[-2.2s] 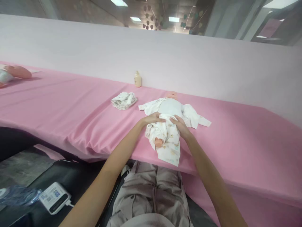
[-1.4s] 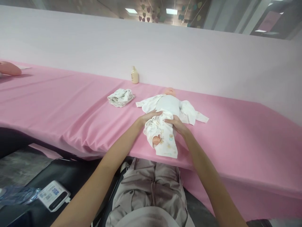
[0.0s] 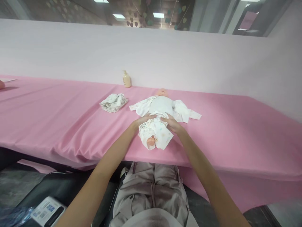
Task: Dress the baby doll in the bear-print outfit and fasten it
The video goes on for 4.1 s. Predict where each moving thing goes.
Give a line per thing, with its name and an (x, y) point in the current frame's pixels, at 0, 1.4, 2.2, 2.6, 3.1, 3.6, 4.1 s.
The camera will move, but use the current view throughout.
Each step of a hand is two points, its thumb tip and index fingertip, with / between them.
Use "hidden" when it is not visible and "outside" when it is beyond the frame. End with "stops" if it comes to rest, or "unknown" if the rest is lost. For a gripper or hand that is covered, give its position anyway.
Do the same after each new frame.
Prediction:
left hand: (157, 116)/(160, 117) (158, 120)/(161, 111) (159, 122)/(162, 110) (159, 117)/(162, 114) (157, 122)/(161, 112) (158, 120)/(160, 111) (157, 123)/(161, 111)

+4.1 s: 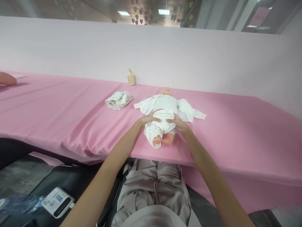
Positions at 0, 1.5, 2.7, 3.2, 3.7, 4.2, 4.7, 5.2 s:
left hand: (162, 121)/(166, 110) (157, 123)/(166, 114) (162, 119)/(164, 118) (159, 115)/(164, 117) (158, 112)/(163, 116) (166, 127)/(165, 124) (158, 116)/(158, 113) (158, 108)/(158, 112)
right hand: (167, 121)/(164, 112) (167, 116)/(164, 114) (170, 112)/(167, 113) (177, 118)/(171, 115) (168, 122)/(168, 113) (169, 114)/(171, 107) (170, 115)/(168, 110) (168, 117)/(166, 113)

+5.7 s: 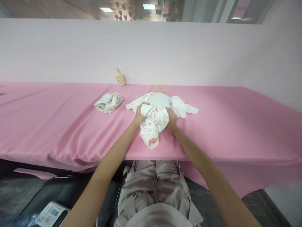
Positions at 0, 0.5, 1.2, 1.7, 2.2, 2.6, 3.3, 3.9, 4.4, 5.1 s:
bear-print baby pants: (154, 122) (158, 125) (159, 126) (158, 125) (159, 128) (158, 128) (158, 130) (160, 128) (160, 129) (162, 126)
left hand: (154, 109)/(148, 109) (157, 122)/(159, 116) (166, 122)/(164, 119) (153, 107)/(154, 107) (160, 118)/(160, 114) (160, 118)/(162, 112) (153, 116)/(158, 112) (150, 118)/(148, 120) (157, 122)/(156, 125) (154, 115)/(154, 115)
right hand: (164, 114)/(162, 109) (161, 114)/(162, 110) (168, 113)/(169, 114) (170, 110)/(171, 110) (168, 114)/(170, 114) (161, 112)/(163, 115) (162, 123)/(163, 124) (166, 114)/(168, 115) (161, 113)/(166, 118) (164, 109)/(165, 112)

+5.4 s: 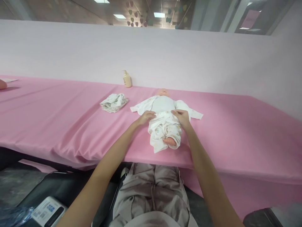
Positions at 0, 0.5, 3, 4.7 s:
left hand: (156, 117)/(152, 119) (156, 114)/(152, 116) (153, 108)/(153, 112) (152, 105)/(150, 108)
right hand: (171, 111)/(171, 112) (171, 114)/(174, 115) (175, 109)/(177, 112) (177, 108)/(174, 113)

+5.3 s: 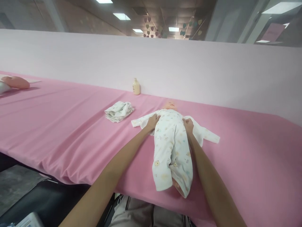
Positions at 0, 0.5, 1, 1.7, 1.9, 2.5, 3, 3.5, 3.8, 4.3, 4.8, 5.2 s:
bear-print baby pants: (171, 148) (172, 148) (177, 151) (173, 153) (173, 152) (174, 154) stops
bear-print long-sleeved baby shirt: (172, 124) (172, 124) (172, 124) (172, 124) (172, 124) (175, 125) (176, 118) (173, 125) (173, 123) stops
left hand: (161, 115)/(157, 120) (160, 114)/(167, 117) (162, 115)/(166, 118) (161, 113)/(158, 119) (160, 112)/(158, 116) (180, 118)/(183, 115) (170, 115)/(168, 121) (171, 109)/(171, 110) stops

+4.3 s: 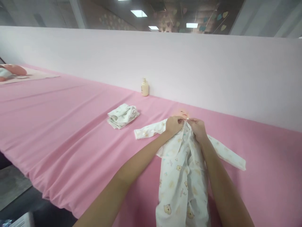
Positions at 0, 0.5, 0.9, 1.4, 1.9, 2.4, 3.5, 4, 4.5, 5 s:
left hand: (182, 121)/(185, 119) (182, 121)/(185, 119) (184, 120)/(184, 119) (180, 122)/(179, 120) (182, 122)/(176, 122) (179, 129)/(182, 133) (181, 132)/(185, 129) stops
right hand: (186, 120)/(184, 120) (186, 122)/(187, 123) (183, 123)/(184, 124) (182, 124)/(183, 124) (185, 122)/(188, 125) (182, 131)/(188, 135) (188, 132)/(186, 132) (185, 130)/(184, 133) stops

